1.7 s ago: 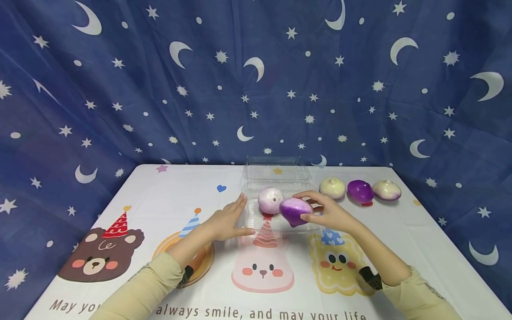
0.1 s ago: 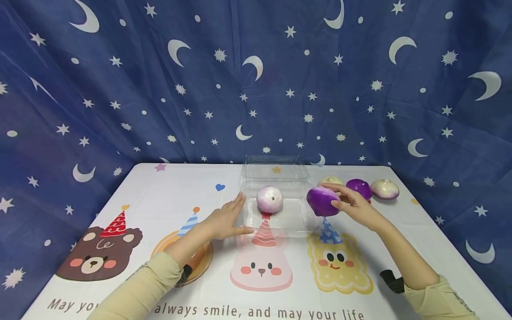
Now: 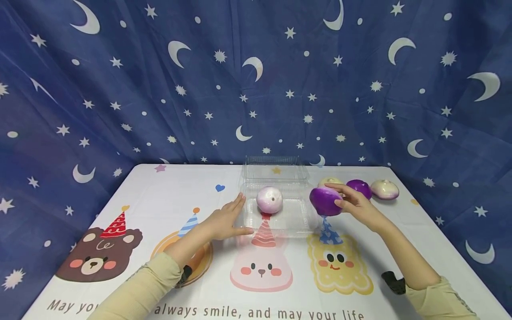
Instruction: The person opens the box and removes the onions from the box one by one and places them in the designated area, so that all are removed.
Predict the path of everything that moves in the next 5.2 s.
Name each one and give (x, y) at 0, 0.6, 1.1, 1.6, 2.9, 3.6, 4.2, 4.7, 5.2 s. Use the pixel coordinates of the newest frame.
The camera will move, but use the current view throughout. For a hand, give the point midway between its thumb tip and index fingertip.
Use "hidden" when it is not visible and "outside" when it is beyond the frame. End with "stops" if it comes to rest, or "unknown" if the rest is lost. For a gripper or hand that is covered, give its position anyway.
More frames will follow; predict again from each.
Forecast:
dark purple onion: (326, 201) (336, 200) (338, 203) (336, 206) stops
right hand: (328, 194) (338, 193) (342, 195) (340, 197) (345, 199) (345, 197) (349, 197) (348, 195) (350, 189)

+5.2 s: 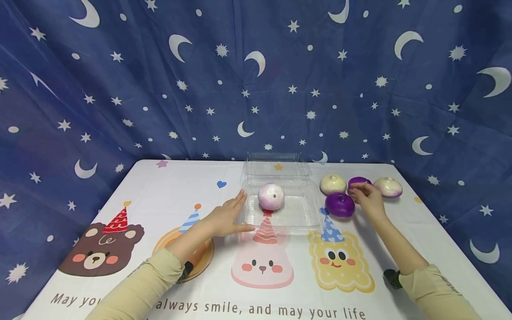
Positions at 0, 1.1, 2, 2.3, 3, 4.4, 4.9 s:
right hand: (353, 187) (314, 181) (281, 185) (274, 186) (264, 191) stops

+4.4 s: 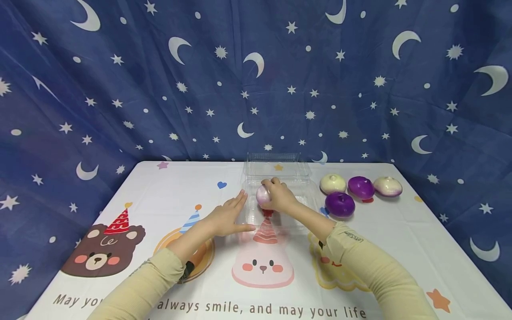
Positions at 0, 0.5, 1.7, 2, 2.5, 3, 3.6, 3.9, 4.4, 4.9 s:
pale lilac onion: (266, 196) (267, 197) (277, 199) (281, 197) (289, 194) (297, 187) (303, 186) (304, 185) (308, 183) (319, 186)
right hand: (261, 194) (262, 194) (273, 197) (275, 195) (286, 192) (296, 184) (302, 184) (303, 183) (311, 180) (319, 185)

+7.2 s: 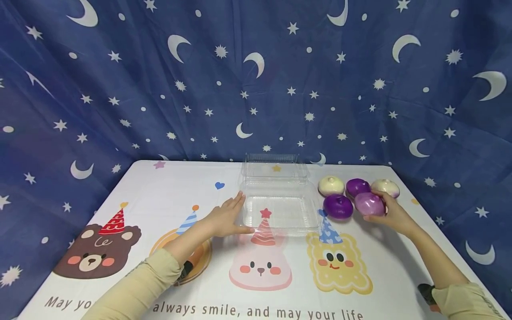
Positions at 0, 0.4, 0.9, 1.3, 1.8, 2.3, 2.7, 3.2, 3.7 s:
right hand: (369, 204) (368, 207) (366, 211) (365, 210) (365, 209) (367, 207) (369, 204) (372, 192) (358, 188)

